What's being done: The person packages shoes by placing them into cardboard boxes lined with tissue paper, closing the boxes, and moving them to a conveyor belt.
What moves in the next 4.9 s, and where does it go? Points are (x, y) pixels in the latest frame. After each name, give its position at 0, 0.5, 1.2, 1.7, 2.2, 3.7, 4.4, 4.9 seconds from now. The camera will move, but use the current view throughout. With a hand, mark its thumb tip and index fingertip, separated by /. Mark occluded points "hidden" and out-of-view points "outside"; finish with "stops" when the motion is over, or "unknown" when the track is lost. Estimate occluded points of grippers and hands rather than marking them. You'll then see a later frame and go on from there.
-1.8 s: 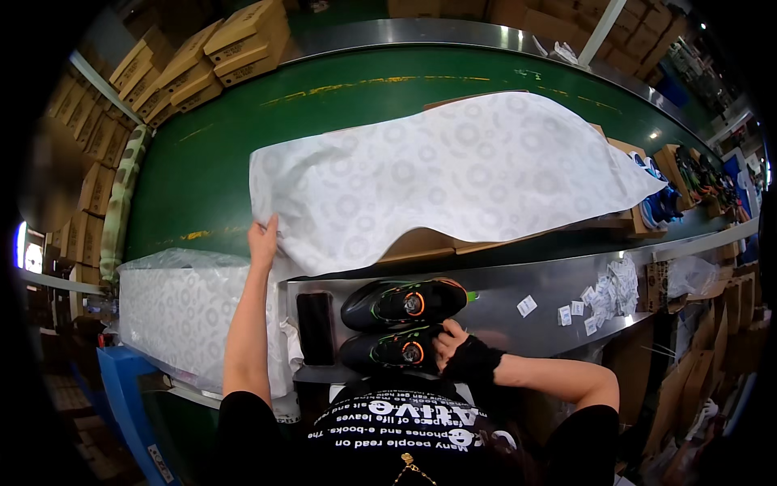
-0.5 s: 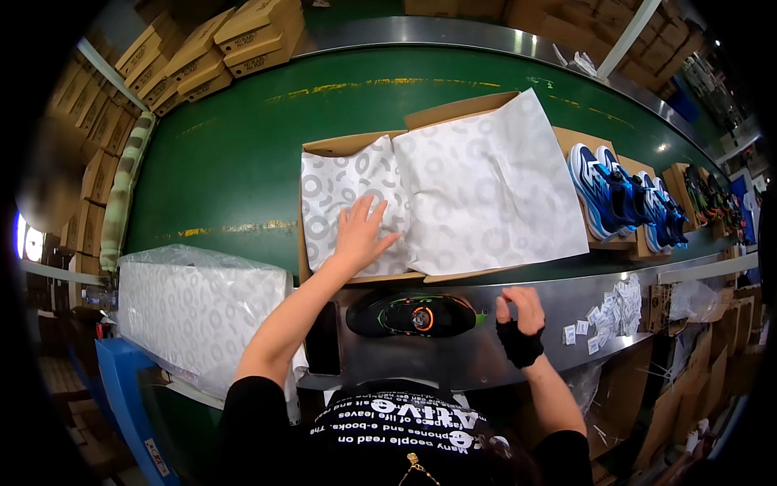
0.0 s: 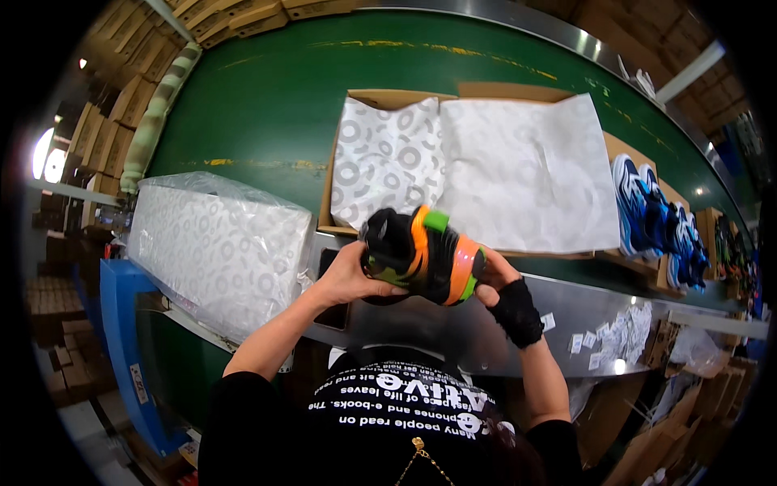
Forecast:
brown cardboard shoebox: (437, 173) (437, 173) (433, 173) (423, 167) (177, 299) hidden hidden hidden
black, green and orange sneaker: (421, 255) (423, 173) hidden hidden hidden hidden hidden hidden
brown cardboard shoebox: (629, 204) (629, 204) (629, 204) (629, 204) (629, 204) (629, 204) (591, 207) (531, 201)
blue and white sneaker: (630, 207) (630, 207) (630, 207) (630, 207) (630, 207) (488, 314) (445, 349) (445, 349)
blue and white sneaker: (654, 209) (654, 209) (654, 209) (654, 209) (654, 209) (532, 279) (470, 309) (470, 309)
small white desiccant packet: (548, 322) (548, 322) (548, 322) (548, 322) (550, 323) (439, 216) (494, 236) (441, 247)
left hand: (397, 294)/(395, 255) (431, 170)/(430, 178) (374, 185)/(376, 193) (329, 163)/(362, 165) (169, 357)/(180, 333) (452, 240)/(454, 232) (505, 255)/(503, 249) (434, 250)/(429, 236)
right hand: (473, 288)/(472, 246) (486, 289)/(489, 273) (474, 240)/(451, 217) (534, 220)/(544, 178) (538, 328)/(543, 316) (519, 348)/(538, 325) (572, 271)/(598, 241) (580, 337)/(589, 334)

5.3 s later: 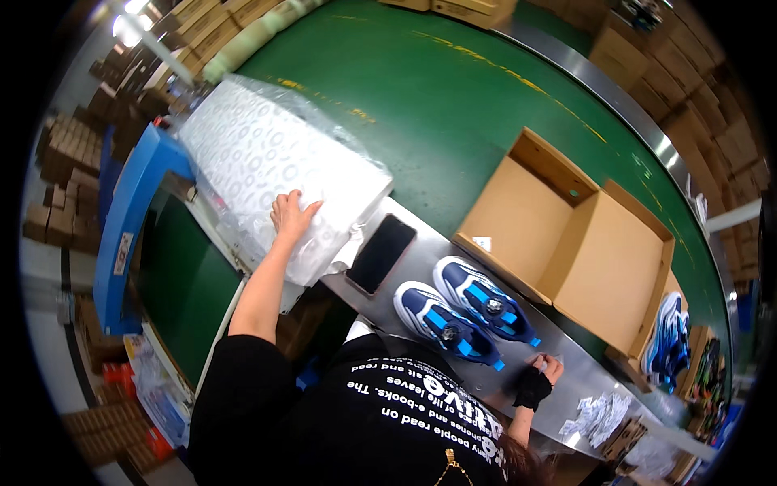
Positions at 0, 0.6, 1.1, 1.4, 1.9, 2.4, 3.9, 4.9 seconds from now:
brown cardboard shoebox: (571, 241) (571, 241) (571, 241) (571, 241) (571, 241) (571, 241) (571, 241) (572, 223)
blue and white sneaker: (486, 300) (486, 300) (486, 300) (486, 300) (486, 300) (486, 300) (487, 304) (522, 168)
white patterned tissue sheet: (285, 170) (285, 176) (372, 137) (520, 160) (562, 256) (584, 237) (557, 219) (544, 187)
left hand: (311, 195)/(302, 194) (300, 202)/(292, 191) (392, 95)/(392, 112) (591, 221)/(587, 185) (447, 158)/(429, 129) (455, 168)/(445, 170) (467, 312)/(487, 277) (507, 175)/(513, 188)
right hand: (542, 359)/(550, 355) (564, 356)/(582, 348) (488, 288)/(533, 231) (610, 253)/(619, 247) (645, 386)/(641, 385) (461, 350)/(476, 345) (517, 344)/(526, 325) (557, 284)/(574, 277)

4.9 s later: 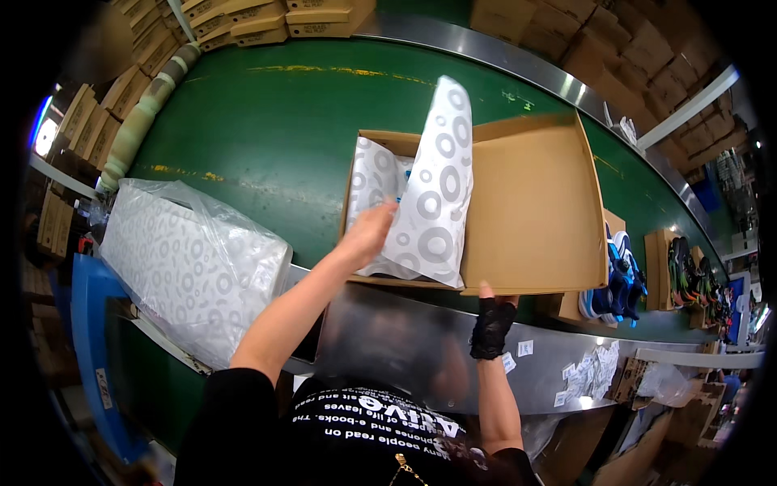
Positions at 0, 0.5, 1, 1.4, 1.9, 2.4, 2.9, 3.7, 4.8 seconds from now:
brown cardboard shoebox: (480, 209) (402, 209) (419, 203) (403, 229) (151, 320) hidden hidden hidden hidden
brown cardboard shoebox: (595, 279) (595, 279) (595, 279) (595, 279) (595, 279) (595, 279) (595, 279) (595, 279) (556, 267)
blue and white sneaker: (611, 279) (611, 279) (611, 279) (611, 279) (611, 279) (611, 279) (547, 297) (416, 371) (416, 371)
blue and white sneaker: (630, 277) (630, 277) (630, 277) (630, 277) (630, 277) (630, 277) (577, 326) (433, 334) (433, 334)
left hand: (384, 200)/(399, 207) (341, 213)/(343, 218) (366, 208)/(362, 217) (321, 205)/(350, 213) (140, 362)/(152, 342) (192, 317)/(206, 309) (415, 300)/(413, 283) (445, 322)/(435, 309) (392, 262)/(393, 255)
right hand: (477, 286)/(495, 270) (441, 284)/(424, 258) (458, 275)/(445, 247) (500, 273)/(504, 233) (520, 343)/(527, 332) (604, 312)/(610, 308) (579, 302)/(583, 293) (468, 331)/(477, 322) (547, 302)/(575, 291)

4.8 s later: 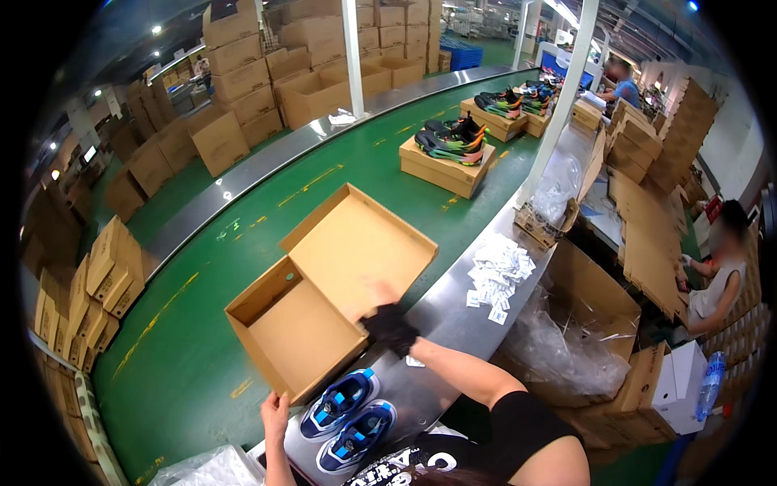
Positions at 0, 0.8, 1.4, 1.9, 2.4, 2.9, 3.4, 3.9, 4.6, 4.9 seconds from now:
brown cardboard shoebox: (325, 292) (319, 301) (213, 359) stops
blue and white sneaker: (357, 436) (357, 436) (357, 436) (357, 436) (357, 436) (269, 355) (305, 271) (275, 374) (259, 401) (251, 416)
blue and white sneaker: (339, 403) (339, 403) (339, 403) (339, 403) (339, 403) (339, 403) (339, 403) (339, 403) (335, 411) (299, 415)
white patterned tissue sheet: hidden outside (208, 433) (300, 283) (351, 249) (343, 227) (305, 321) (275, 318) (274, 339) (274, 339)
left hand: (279, 397)/(280, 392) outside (172, 426)/(175, 424) (273, 380)/(247, 361) (232, 388)/(244, 394) (253, 381)/(252, 376) (225, 403)/(221, 400) (233, 378)/(228, 363) (294, 412)/(274, 391) (309, 442)/(274, 414)
right hand: (357, 310)/(365, 280) (319, 390)/(317, 383) (284, 435)/(251, 388) (403, 223)/(424, 206) (403, 322)/(403, 300) (316, 373)/(315, 365) (328, 274)/(335, 277) (278, 395)/(270, 386) (370, 406)/(363, 394) (311, 421)/(298, 413)

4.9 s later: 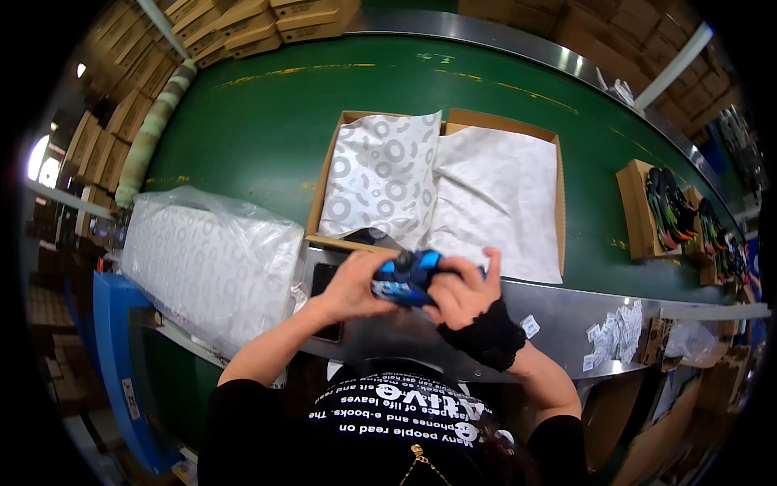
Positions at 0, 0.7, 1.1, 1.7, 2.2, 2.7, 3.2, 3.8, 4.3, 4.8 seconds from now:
brown cardboard shoebox: (435, 194) (435, 194) (433, 180) (420, 178) (203, 248) (172, 399) hidden hidden hidden hidden
blue and white sneaker: (415, 278) (403, 192) hidden hidden hidden hidden hidden hidden hidden hidden
small white desiccant packet: (529, 326) (529, 326) (529, 326) (529, 326) (502, 331) (475, 335) (448, 338) (475, 323) (467, 333) hidden
black, green and orange sneaker: (662, 211) (662, 211) (662, 211) (662, 211) (662, 211) (662, 211) (662, 211) (662, 211) (656, 200) (565, 299)
black, green and orange sneaker: (681, 210) (681, 210) (681, 210) (681, 210) (681, 210) (681, 210) (681, 210) (681, 210) (670, 222) (592, 262)
left hand: (397, 309)/(394, 256) (410, 189)/(409, 207) (355, 180)/(372, 186) (357, 173)/(378, 183) (158, 321)/(182, 288) (202, 341)/(218, 334) (469, 324)/(475, 334) (501, 308)/(503, 313) (496, 315)/(497, 318) (521, 268)/(517, 264)
right hand: (437, 304)/(439, 290) (461, 320)/(466, 306) (482, 252)/(493, 227) (491, 222)/(471, 187) (527, 293)/(536, 269) (547, 325)/(547, 322) (476, 353)/(476, 335) (679, 227)/(683, 225) (672, 208)/(672, 199) (582, 314)/(587, 308)

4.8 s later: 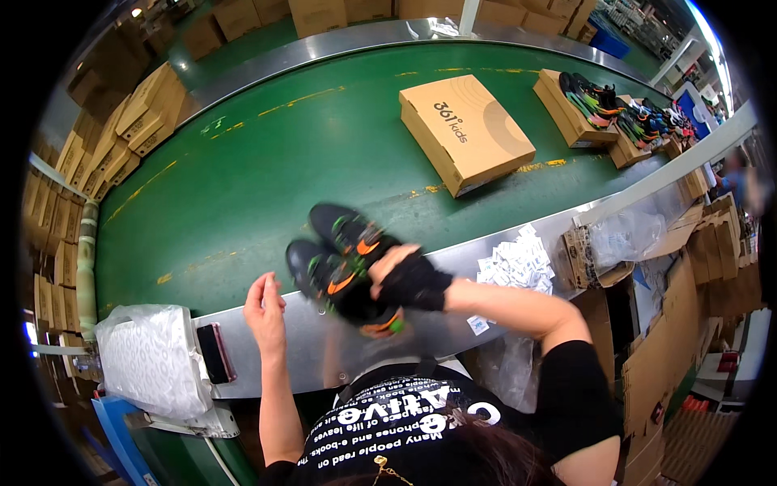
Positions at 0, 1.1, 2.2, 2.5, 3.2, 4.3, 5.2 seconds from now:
brown cardboard shoebox: (465, 131) (404, 150) (371, 143) (336, 162) (301, 198) (185, 243) (185, 243)
black, green and orange sneaker: (338, 289) (315, 338) stops
black, green and orange sneaker: (358, 241) (332, 297) stops
white patterned tissue sheet: hidden hidden hidden hidden (148, 339) (217, 206) (363, 179)
left hand: (274, 282)/(278, 278) (416, 206)/(392, 186) (297, 194)/(278, 195) (261, 259)/(259, 258) (174, 351)/(172, 352) (258, 219)/(239, 190) (182, 238)/(190, 235)
right hand: (379, 293)/(387, 284) (492, 163)/(495, 150) (505, 109)/(490, 123) (423, 201)/(419, 216) (294, 280)/(302, 273) (381, 143)/(389, 144) (373, 377)/(387, 365)

